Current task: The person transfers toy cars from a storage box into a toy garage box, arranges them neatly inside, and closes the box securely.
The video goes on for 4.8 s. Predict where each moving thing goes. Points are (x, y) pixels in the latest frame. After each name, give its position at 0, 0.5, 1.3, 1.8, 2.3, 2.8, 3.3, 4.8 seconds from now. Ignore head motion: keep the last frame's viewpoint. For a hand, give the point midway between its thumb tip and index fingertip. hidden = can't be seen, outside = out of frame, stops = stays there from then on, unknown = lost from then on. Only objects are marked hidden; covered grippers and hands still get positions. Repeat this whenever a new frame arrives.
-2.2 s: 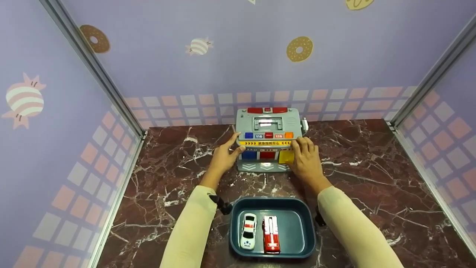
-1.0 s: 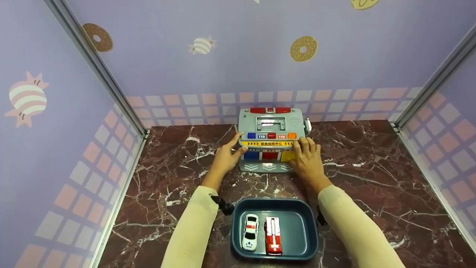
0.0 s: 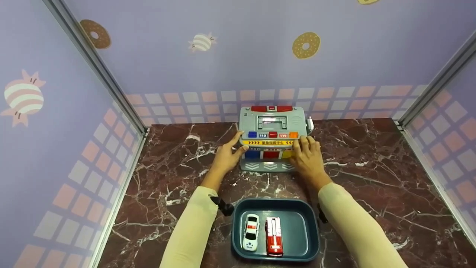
right hand: (291, 145) (290, 146) (291, 149) (293, 150) (293, 150) (293, 150) (293, 151) (275, 144)

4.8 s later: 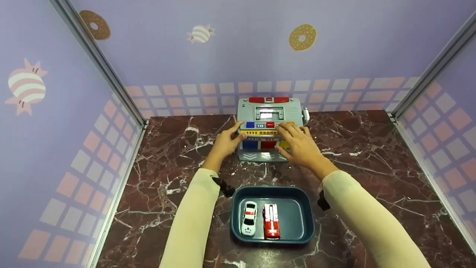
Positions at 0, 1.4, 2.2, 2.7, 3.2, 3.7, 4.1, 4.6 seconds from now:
right hand: (272, 134) (269, 129) (274, 132) (273, 132) (274, 133) (273, 133) (274, 136) (280, 146)

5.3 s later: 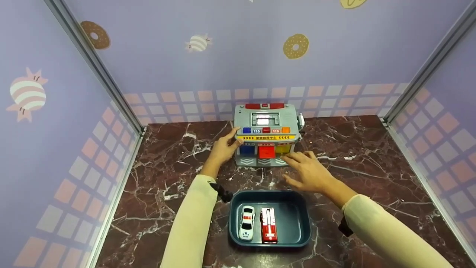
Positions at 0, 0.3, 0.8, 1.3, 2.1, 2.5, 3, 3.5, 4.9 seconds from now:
right hand: (279, 164) (277, 172) (274, 177) (274, 183) (270, 198) (269, 204) (267, 209) (266, 212) (263, 217)

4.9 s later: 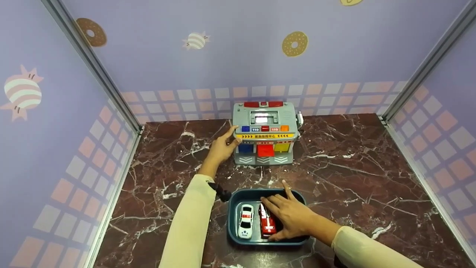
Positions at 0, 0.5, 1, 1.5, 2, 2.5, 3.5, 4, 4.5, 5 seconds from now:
red toy fire truck: (267, 220) (267, 219) (270, 214) (272, 213) (274, 209) (275, 199) (276, 185) (276, 178) (277, 173) (277, 171)
right hand: (262, 215) (262, 214) (264, 208) (266, 209) (267, 205) (270, 196) (271, 182) (272, 175) (273, 170) (273, 167)

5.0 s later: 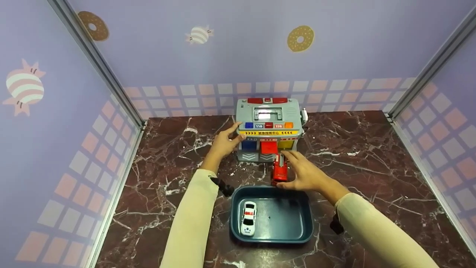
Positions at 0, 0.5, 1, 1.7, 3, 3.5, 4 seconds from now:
red toy fire truck: (280, 168) (281, 167) (278, 167) (272, 167) (269, 165) stops
right hand: (277, 165) (278, 163) (275, 164) (268, 165) (266, 161) (268, 162) (268, 158)

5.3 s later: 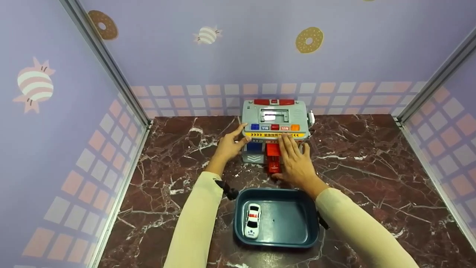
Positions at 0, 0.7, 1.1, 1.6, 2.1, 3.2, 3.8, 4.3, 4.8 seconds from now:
right hand: (274, 154) (273, 151) (273, 149) (273, 146) (272, 144) (275, 138) (276, 137) (272, 146) (274, 143)

